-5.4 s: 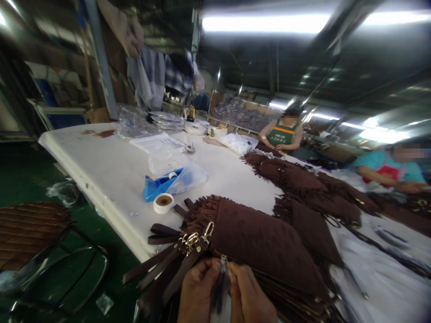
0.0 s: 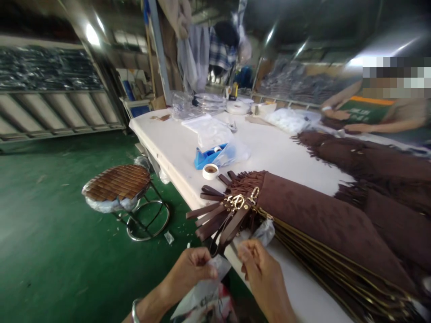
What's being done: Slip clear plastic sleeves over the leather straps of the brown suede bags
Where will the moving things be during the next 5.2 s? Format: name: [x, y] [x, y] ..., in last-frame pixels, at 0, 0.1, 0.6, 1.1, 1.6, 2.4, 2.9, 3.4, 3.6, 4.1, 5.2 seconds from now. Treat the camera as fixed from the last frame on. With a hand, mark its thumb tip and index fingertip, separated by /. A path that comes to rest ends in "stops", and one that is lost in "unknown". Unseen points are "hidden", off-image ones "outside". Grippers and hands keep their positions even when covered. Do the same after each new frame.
brown suede fringed bag with strap: [320, 220] [320, 220] [306, 212] [309, 212] [313, 213] [312, 214] [312, 213] [316, 213] stops
clear plastic sleeve: [205, 283] [204, 275] [198, 268] [200, 260] [211, 260] [218, 261] [221, 245] [228, 230] [235, 226] [215, 234] [232, 222]
left hand: [220, 275]/[210, 272] [214, 270]/[205, 271] [205, 254]/[204, 269] [204, 248]/[203, 266] [210, 252]/[214, 255] [217, 248]/[221, 248] [228, 234]/[225, 236] [233, 221]/[230, 224] [242, 218]/[239, 221] [225, 215]/[225, 221] [242, 199]/[241, 210]
right hand: [238, 248]/[240, 255] [234, 239]/[238, 239] [225, 233]/[224, 239] [229, 238]/[228, 237] [237, 233]/[235, 229] [233, 231]/[231, 227] [246, 243]/[243, 228] [259, 202]/[255, 186] [264, 206]/[259, 185] [258, 210]/[253, 192] [263, 207]/[253, 192]

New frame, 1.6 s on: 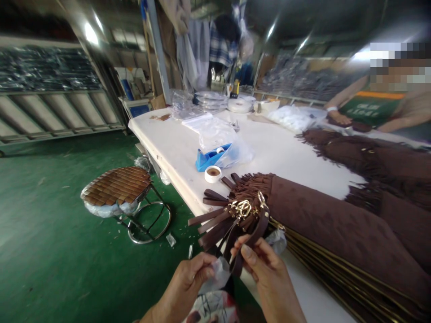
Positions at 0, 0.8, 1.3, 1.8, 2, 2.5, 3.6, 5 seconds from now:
brown suede fringed bag with strap: [330, 224] [328, 225] [329, 224] [332, 223] [332, 222] [335, 219] [335, 220] [340, 224]
clear plastic sleeve: [215, 276] [224, 277] [227, 259] [234, 241] [242, 237] [221, 249] [239, 235] [245, 244]
left hand: [214, 267]/[219, 270] [222, 262]/[226, 260] [234, 247]/[231, 247] [239, 232]/[236, 234] [250, 228]/[245, 231] [231, 226]/[231, 232] [249, 208]/[249, 220] [256, 219]/[248, 222]
right hand: [245, 248]/[242, 241] [241, 245]/[238, 239] [256, 258]/[251, 240] [269, 212]/[263, 193] [274, 217]/[268, 193] [268, 221]/[262, 200] [273, 217]/[261, 200] [272, 224]/[262, 208]

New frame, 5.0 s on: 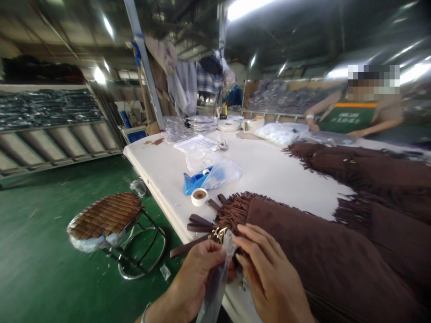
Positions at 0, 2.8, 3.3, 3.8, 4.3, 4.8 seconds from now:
brown suede fringed bag with strap: [313, 251] hidden hidden [310, 260] [288, 248] [289, 246]
clear plastic sleeve: [217, 283] hidden hidden [217, 295] [220, 276] [217, 285]

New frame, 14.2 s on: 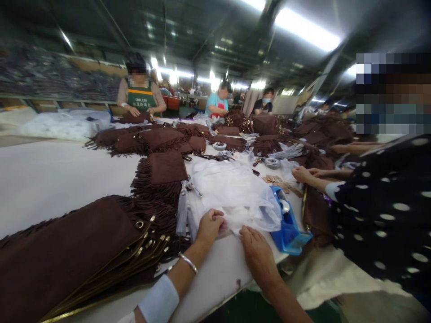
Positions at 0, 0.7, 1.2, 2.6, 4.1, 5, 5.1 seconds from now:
brown suede fringed bag with strap: [67, 251] [67, 251] [67, 251] [67, 251] [67, 251] [37, 267] [32, 270]
clear plastic sleeve: hidden [235, 231] [236, 229] [243, 235] hidden hidden hidden
left hand: [224, 217]/[223, 215] [227, 219]/[226, 222] [229, 219]/[230, 221] [234, 233]/[240, 231] unknown
right hand: [245, 238]/[240, 232] [252, 243]/[239, 231] [246, 236]/[244, 238] [251, 245]/[245, 240] unknown

